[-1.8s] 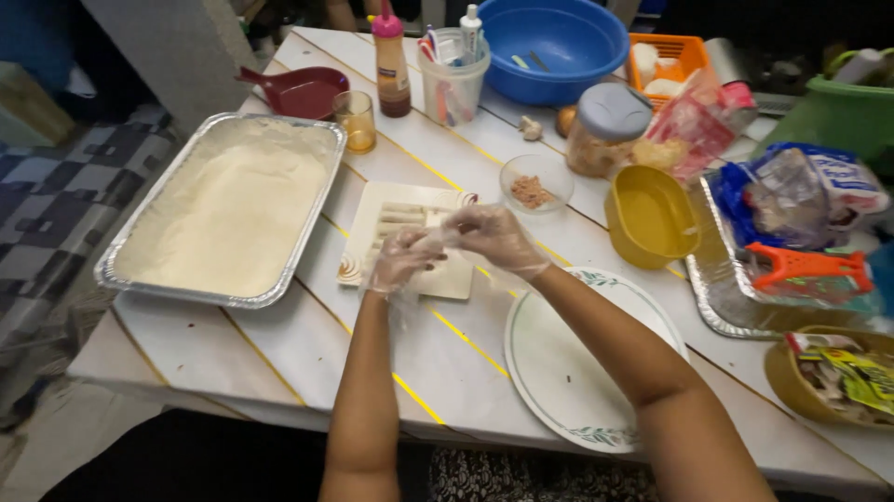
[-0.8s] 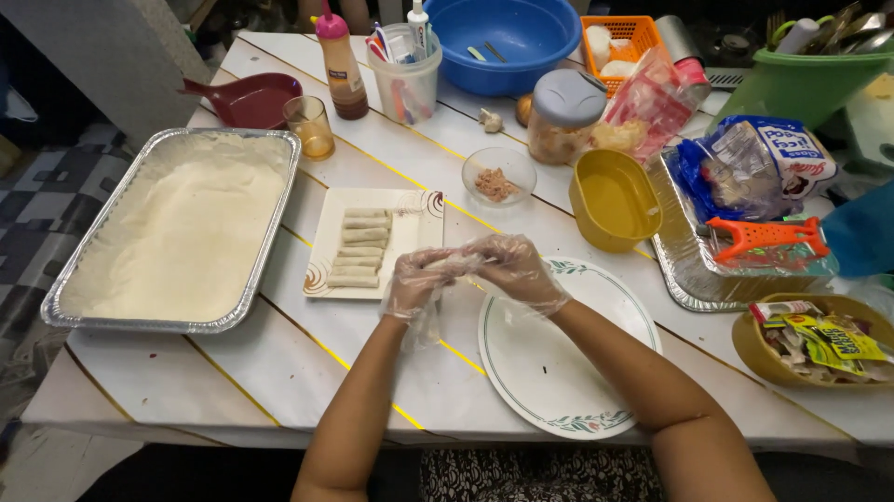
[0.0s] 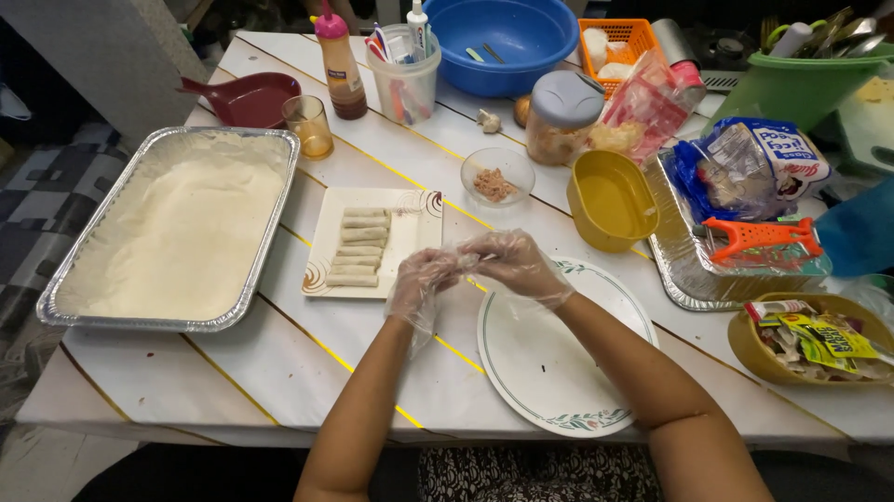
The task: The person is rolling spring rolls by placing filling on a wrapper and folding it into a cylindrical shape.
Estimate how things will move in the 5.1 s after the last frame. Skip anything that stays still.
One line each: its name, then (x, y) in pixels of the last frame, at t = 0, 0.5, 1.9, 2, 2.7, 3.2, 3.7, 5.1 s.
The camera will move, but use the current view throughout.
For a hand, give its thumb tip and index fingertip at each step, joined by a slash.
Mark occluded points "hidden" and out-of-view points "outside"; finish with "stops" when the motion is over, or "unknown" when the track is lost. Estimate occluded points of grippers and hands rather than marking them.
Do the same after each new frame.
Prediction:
right hand: (467, 268)/(459, 251) (459, 261)/(459, 253) (461, 266)/(459, 252) (460, 270)/(455, 245) (477, 235)/(464, 238) (450, 269)/(443, 263) (471, 261)/(461, 250) (469, 259)/(465, 244)

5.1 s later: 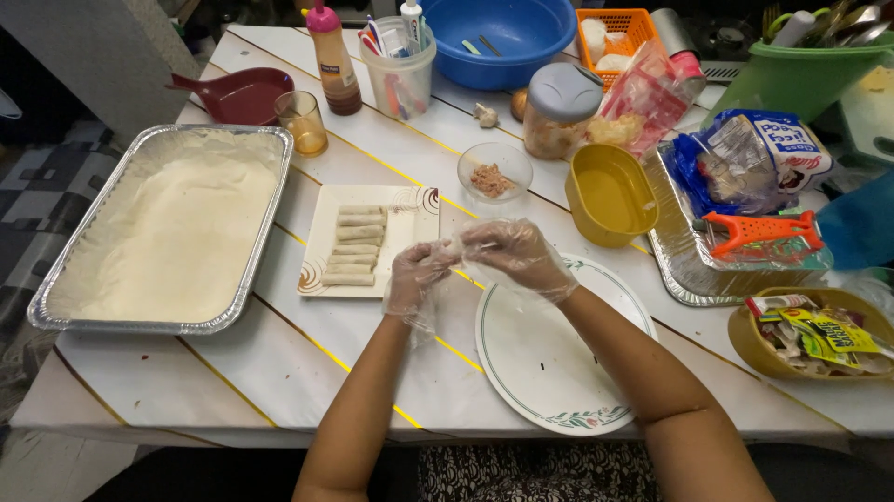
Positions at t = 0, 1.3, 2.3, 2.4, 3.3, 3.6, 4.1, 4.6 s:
rolled spring roll: (454, 250) (446, 251) (359, 233) (355, 234) (346, 242) stops
foil tray of wrappers: (168, 226) (168, 226) (168, 226) (168, 226) (168, 226) (168, 226) (162, 237) (178, 297)
left hand: (456, 256)/(443, 248) (461, 251)/(451, 246) (231, 260)/(213, 264) (228, 261)/(209, 263) (218, 265)/(200, 266) (221, 259)/(200, 261) (226, 325)/(201, 335) (270, 387)/(264, 384)
right hand: (466, 256)/(462, 241) (447, 273)/(448, 243) (354, 234)/(360, 222) (350, 239)/(353, 228) (369, 251)/(358, 245) (370, 244)/(362, 240) (368, 230)/(351, 222) (219, 274)/(203, 270)

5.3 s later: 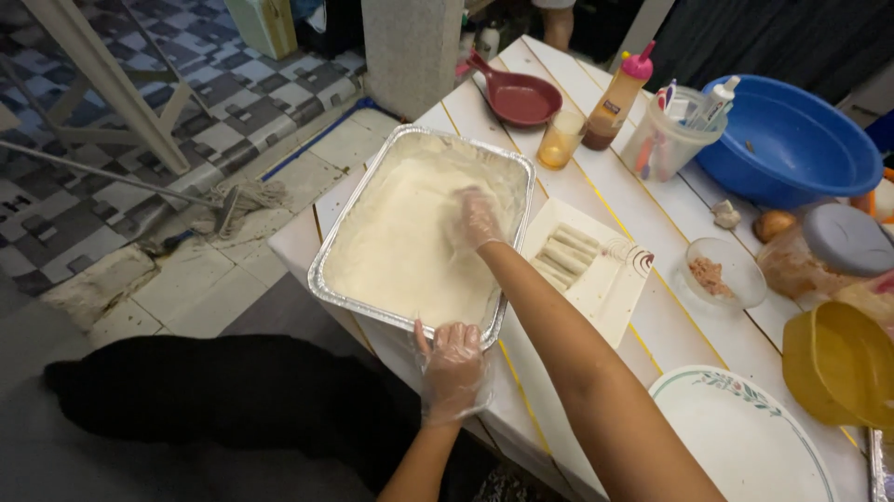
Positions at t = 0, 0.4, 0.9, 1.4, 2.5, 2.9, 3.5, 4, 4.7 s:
thin round spring roll wrapper: hidden hidden hidden (433, 208) (433, 215) (438, 222) (450, 222) (449, 214) (450, 227)
left hand: (483, 349)/(473, 335) (470, 340)/(475, 337) (472, 337)/(476, 335) (469, 337)/(474, 338) (509, 341)/(477, 335) (394, 243)/(375, 227) (394, 245)/(395, 239) (463, 248)/(450, 223) (455, 304)/(444, 303)
right hand: (447, 217)/(456, 192) (461, 199)/(456, 193) (458, 176)/(465, 179) (445, 174)/(446, 177) (460, 171)/(458, 171) (464, 194)/(459, 180) (465, 207)/(463, 190) (491, 177)/(483, 168) (486, 139)/(489, 133)

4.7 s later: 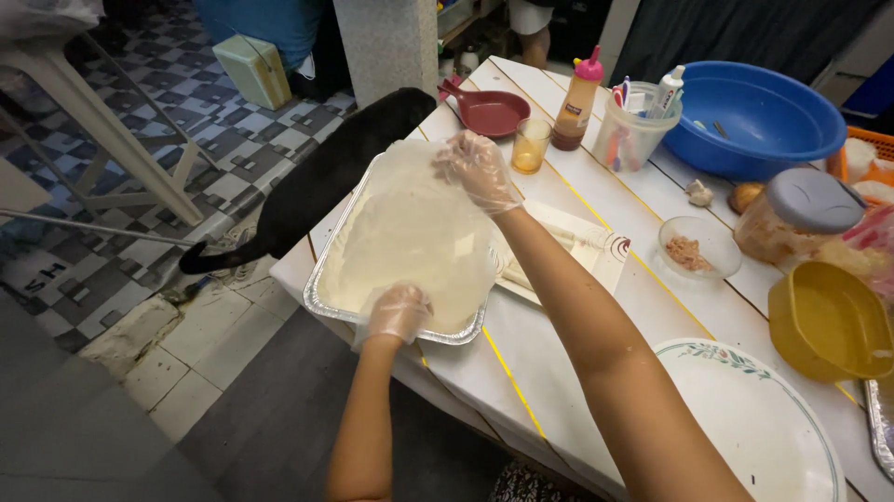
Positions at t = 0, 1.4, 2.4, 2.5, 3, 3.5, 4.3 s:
thin round spring roll wrapper: (416, 237) (420, 225) (310, 243) (289, 247) (470, 300) (636, 290) (651, 327)
thin round spring roll wrapper: (433, 230) (474, 281) (442, 232) (448, 233) hidden hidden hidden
left hand: (432, 307)/(423, 309) (372, 271)/(365, 261) (266, 278)/(254, 277) (251, 278)/(229, 282) (415, 277)/(415, 272) (621, 293)/(628, 291) (624, 363)/(623, 330)
right hand: (434, 154)/(437, 148) (497, 163)/(494, 162) (484, 182)/(492, 180) (483, 190)/(491, 187) (500, 279)/(486, 256) (693, 282)/(674, 268) (725, 324)/(714, 322)

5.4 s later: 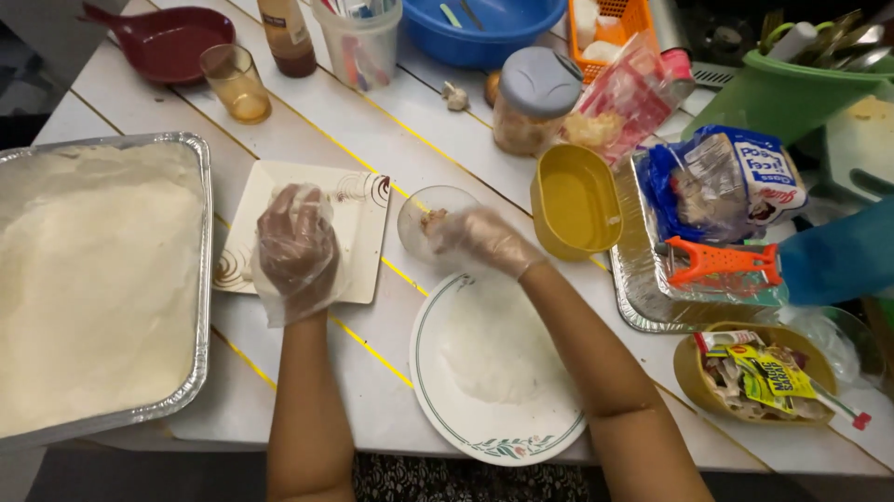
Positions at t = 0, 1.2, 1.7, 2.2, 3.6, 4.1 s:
small portion of meat filling: hidden hidden (449, 219) (523, 310) (546, 372) (519, 380)
left hand: (310, 207)/(313, 195) (307, 206)/(308, 199) (298, 209)/(298, 205) (471, 297)/(463, 271) (484, 378)/(479, 381) (475, 372)/(469, 370)
right hand: (443, 240)/(447, 232) (455, 209)/(449, 197) (454, 204)/(448, 206) (525, 308)/(519, 303) (542, 375)/(537, 366) (531, 385)/(519, 361)

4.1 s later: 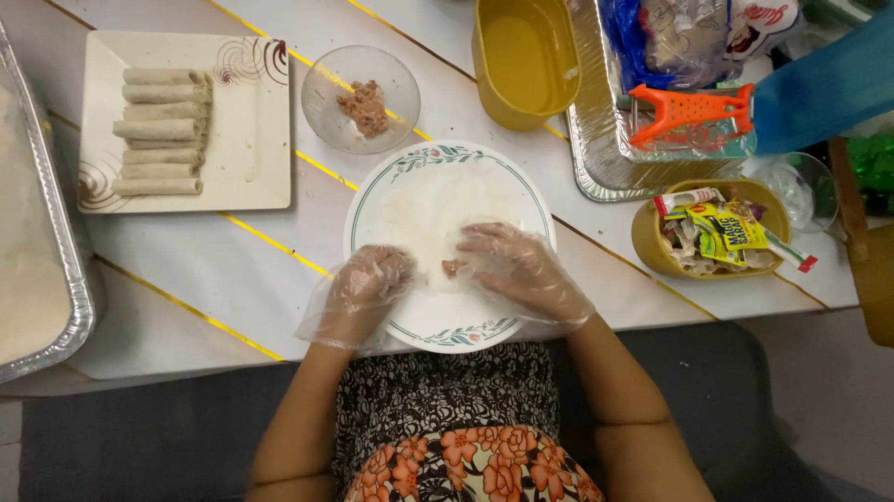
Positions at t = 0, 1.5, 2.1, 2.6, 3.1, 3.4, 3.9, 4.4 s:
small portion of meat filling: (453, 266) (449, 253) (442, 250) (455, 252) (441, 257) stops
left hand: (411, 264)/(406, 264) (454, 263)/(446, 257) (451, 273)/(442, 260) (448, 256)/(435, 246) (405, 235)/(389, 215) (404, 236)/(396, 218) stops
right hand: (467, 270)/(451, 246) (446, 262)/(445, 254) (450, 267)/(451, 248) (462, 244)/(462, 225) (351, 110)/(355, 103) (364, 105)/(365, 109) (355, 117)/(358, 114) (357, 115)/(370, 102)

